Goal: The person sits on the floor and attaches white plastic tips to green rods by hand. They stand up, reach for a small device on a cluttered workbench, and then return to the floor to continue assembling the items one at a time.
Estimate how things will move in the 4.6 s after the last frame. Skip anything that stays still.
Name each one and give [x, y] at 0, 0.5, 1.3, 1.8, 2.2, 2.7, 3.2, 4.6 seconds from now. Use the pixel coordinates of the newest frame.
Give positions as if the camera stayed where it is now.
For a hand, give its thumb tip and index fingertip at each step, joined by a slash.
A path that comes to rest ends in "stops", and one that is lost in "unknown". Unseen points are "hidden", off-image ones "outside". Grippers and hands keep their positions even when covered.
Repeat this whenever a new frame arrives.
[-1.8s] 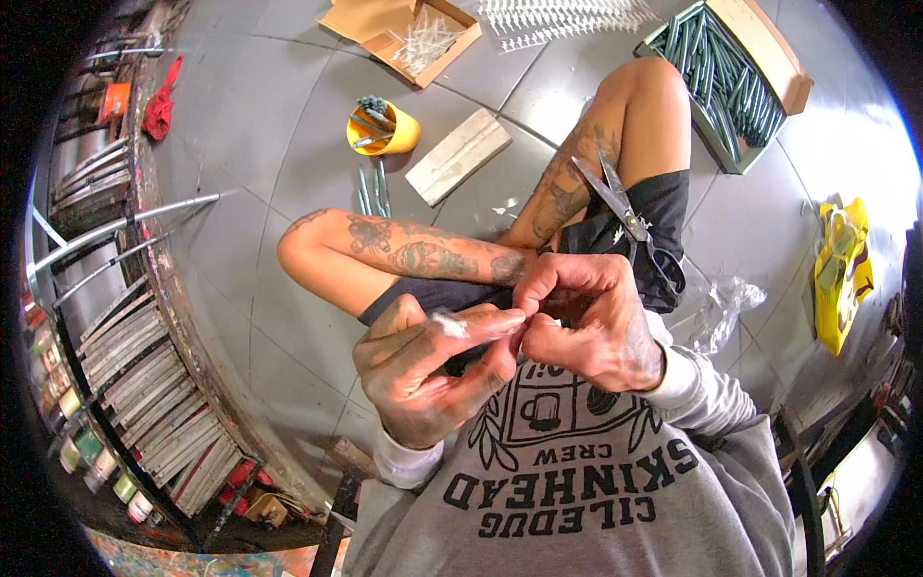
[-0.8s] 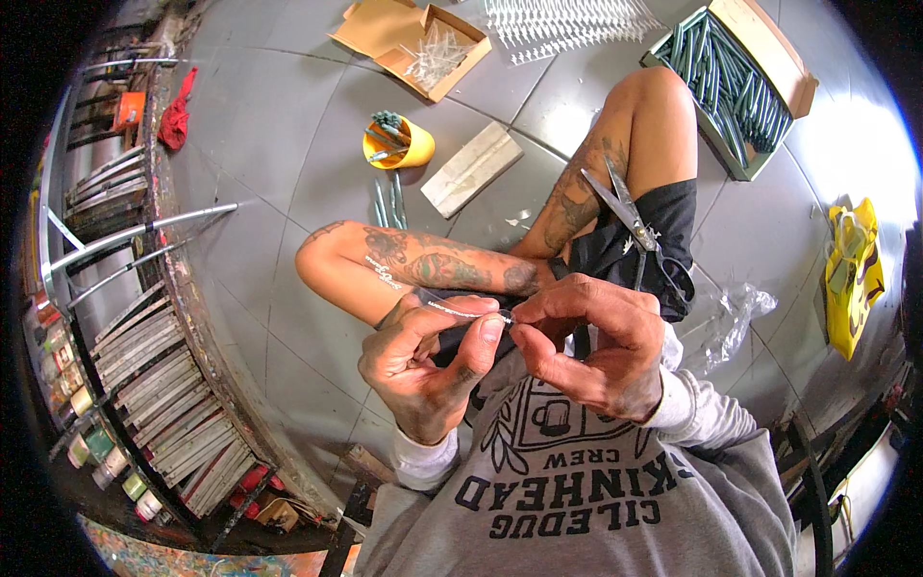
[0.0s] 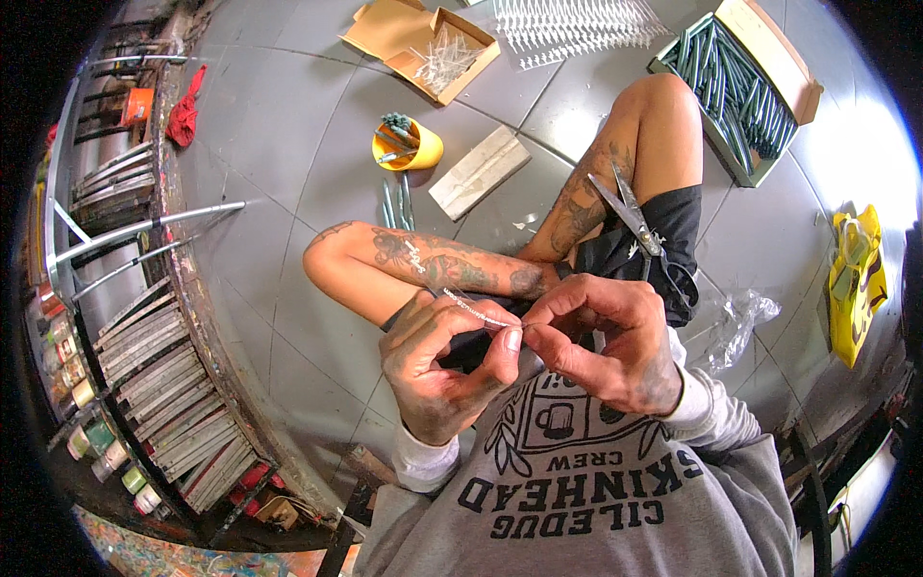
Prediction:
clear plastic strip with white lettering: [450, 294] [446, 287] [424, 318] [424, 310] [426, 305] [427, 292] [432, 310] [436, 301]
left hand: [514, 330]/[497, 328] [514, 326]/[500, 325] [502, 316]/[493, 313] [508, 313]/[495, 312] [510, 315]/[492, 316] [513, 313]/[491, 314] [513, 315]/[501, 310] [515, 324]/[499, 320]
right hand: [541, 341]/[541, 324] [552, 333]/[547, 317] [537, 325]/[538, 313] [538, 327]/[537, 307] [539, 327]/[536, 306] [547, 325]/[553, 302] [545, 327]/[549, 313] [544, 326]/[548, 311]

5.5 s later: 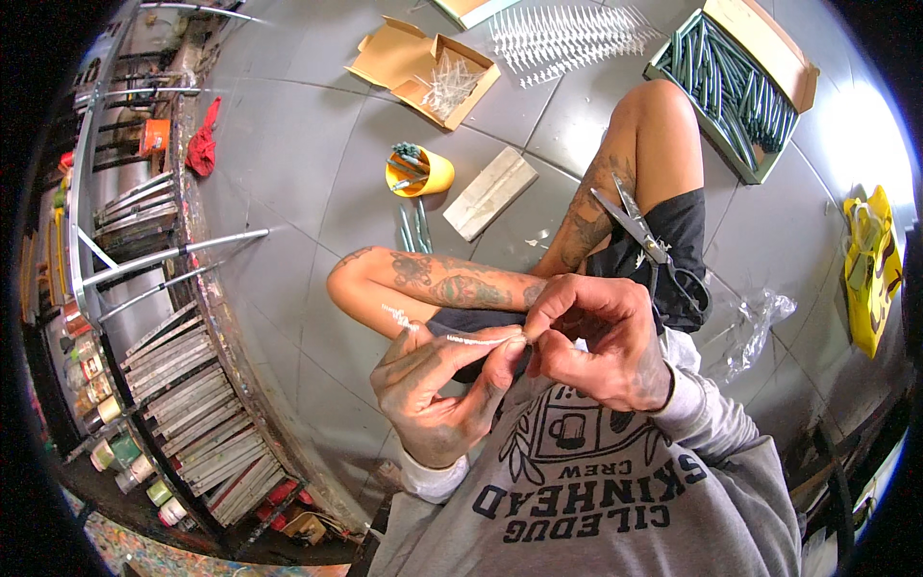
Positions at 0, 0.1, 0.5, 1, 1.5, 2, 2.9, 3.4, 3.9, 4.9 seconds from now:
clear plastic strip with white lettering: [450, 338] [447, 330] [444, 318] [432, 308] [433, 313] [458, 288] [380, 297] [241, 6] outside hidden
black-handled scissors: [653, 248] [653, 248] [653, 248] [653, 248] [653, 248] [648, 232] [725, 260] hidden hidden hidden
left hand: [513, 349]/[502, 334] [514, 345]/[496, 338] [510, 342]/[490, 342] [502, 337]/[488, 339] [505, 336]/[490, 334] [483, 305]/[483, 309] [392, 302]/[399, 296] [307, 74]/[294, 91] outside unknown
right hand: [547, 339]/[537, 339] [543, 341]/[535, 338] [536, 341]/[535, 338] [537, 343]/[532, 324] [527, 346]/[522, 325] [648, 269]/[664, 233] [713, 266]/[725, 263] [690, 257]/[700, 238] [663, 263]/[667, 244] unknown

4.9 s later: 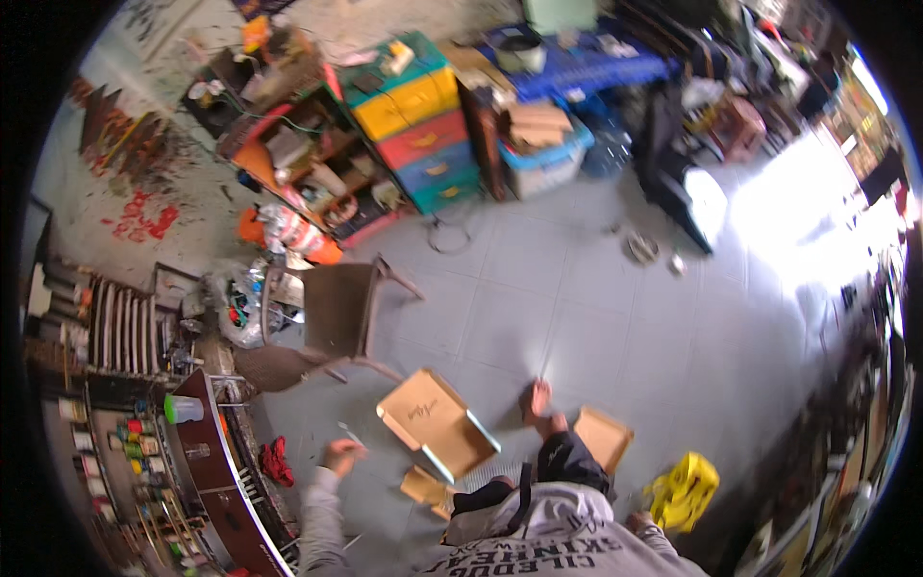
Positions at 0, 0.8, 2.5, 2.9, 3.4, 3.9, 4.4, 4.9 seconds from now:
clear plastic strip with white lettering: [349, 434] hidden hidden hidden hidden [346, 395] [373, 564] outside
thin wooden stick: hidden hidden hidden hidden hidden [326, 366] [275, 526] outside
left hand: [362, 451]/[362, 453] [404, 392]/[408, 393] [395, 194]/[401, 199] [510, 314]/[518, 316] [330, 222]/[333, 220] [344, 362]/[347, 360] [357, 548]/[359, 541] outside
right hand: [606, 449]/[606, 452] [347, 34]/[346, 35] [295, 37]/[295, 37] [311, 19]/[311, 20] [286, 134]/[287, 135] [323, 361]/[323, 363] [279, 528]/[277, 533] outside

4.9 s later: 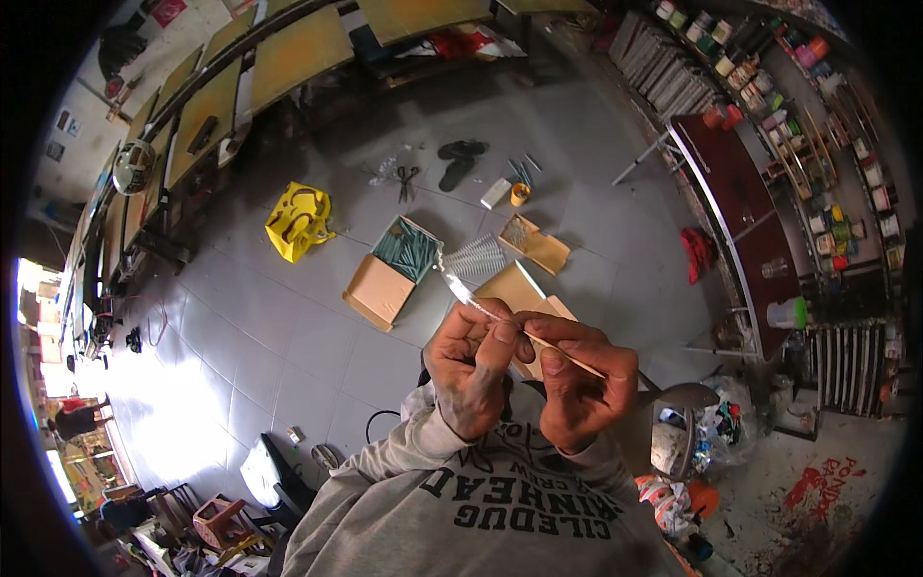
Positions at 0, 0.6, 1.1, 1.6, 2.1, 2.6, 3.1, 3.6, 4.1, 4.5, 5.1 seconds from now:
clear plastic strip with white lettering: [461, 290] [366, 236] [347, 215] [335, 215] [337, 212] [344, 212] [244, 316] [143, 299] [136, 224] stops
thin wooden stick: [565, 356] [465, 287] [458, 257] [433, 253] [438, 254] [444, 246] [302, 286] [212, 269] [149, 217] [138, 211] [113, 227]
left hand: [504, 328]/[507, 324] [417, 269]/[416, 269] [401, 245]/[413, 250] [390, 246]/[393, 245] [392, 243]/[396, 243] [397, 243]/[399, 245] [259, 325]/[273, 333] [148, 296]/[161, 304] [140, 226]/[145, 234] [135, 220]/[140, 226] [110, 228]/[116, 229]
right hand: [552, 356]/[578, 342] [452, 289]/[474, 271] [445, 262]/[469, 245] [420, 256]/[445, 238] [424, 255]/[448, 239] [431, 246]/[455, 232] [298, 290]/[301, 288] [213, 267]/[216, 270] [148, 218]/[152, 220] [136, 213]/[139, 215] [151, 204]/[156, 196]

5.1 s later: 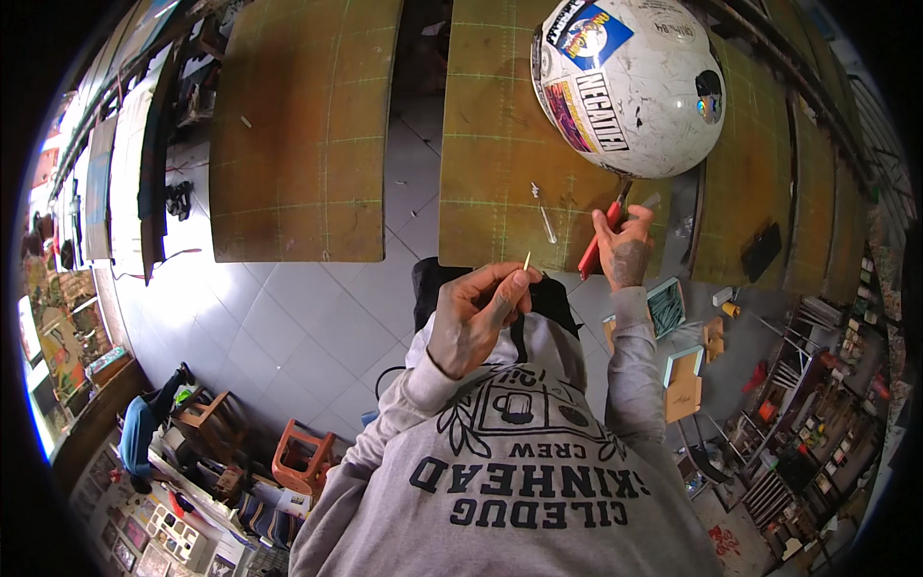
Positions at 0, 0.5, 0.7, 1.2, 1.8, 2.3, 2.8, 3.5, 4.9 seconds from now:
thin wooden stick: [525, 265] [514, 284] [514, 291] [515, 318] [513, 393] [497, 357] [501, 375] [490, 375] [500, 394]
red utility knife: [604, 231] [600, 304] [562, 335] [549, 347] [634, 312] [537, 381] [530, 390] [525, 394] [522, 410]
left hand: [523, 275]/[535, 279] [505, 298]/[523, 311] [505, 314]/[523, 318] [497, 346]/[509, 337] [496, 403]/[506, 392] [477, 386]/[494, 371] [477, 405]/[486, 388] [469, 411]/[476, 386] [467, 426]/[473, 406]
right hand: [602, 213]/[628, 214] [586, 323]/[606, 287] [541, 357]/[560, 300] [535, 370]/[528, 324] [598, 352]/[610, 311] [504, 396]/[511, 351] [503, 403]/[504, 360] [486, 415]/[494, 363] [482, 433]/[502, 385]

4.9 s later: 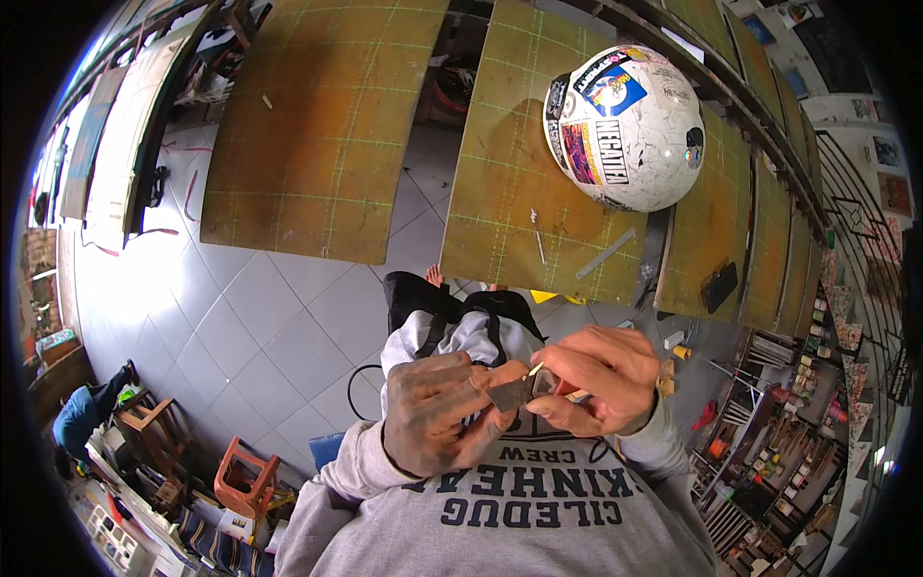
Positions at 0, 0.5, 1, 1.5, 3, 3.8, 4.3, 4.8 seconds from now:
thin wooden stick: [534, 371] [540, 369] [513, 364] [522, 372] [496, 364] [509, 364] [504, 371] [517, 362]
red utility knife: [555, 384] [568, 379] [559, 378] [551, 385] [666, 339] [544, 378] [648, 357] [561, 382]
left hand: [501, 403]/[506, 384] [508, 400]/[518, 376] [497, 388]/[505, 370] [503, 410]/[502, 377] [481, 384]/[503, 384] [485, 393]/[497, 367] [486, 389]/[499, 381] [499, 394]/[500, 367]
right hand: [524, 404]/[542, 357] [536, 391]/[562, 341] [527, 396]/[549, 343] [522, 396]/[545, 347] [649, 362]/[659, 302] [510, 402]/[528, 353] [632, 392]/[635, 316] [523, 402]/[541, 354]

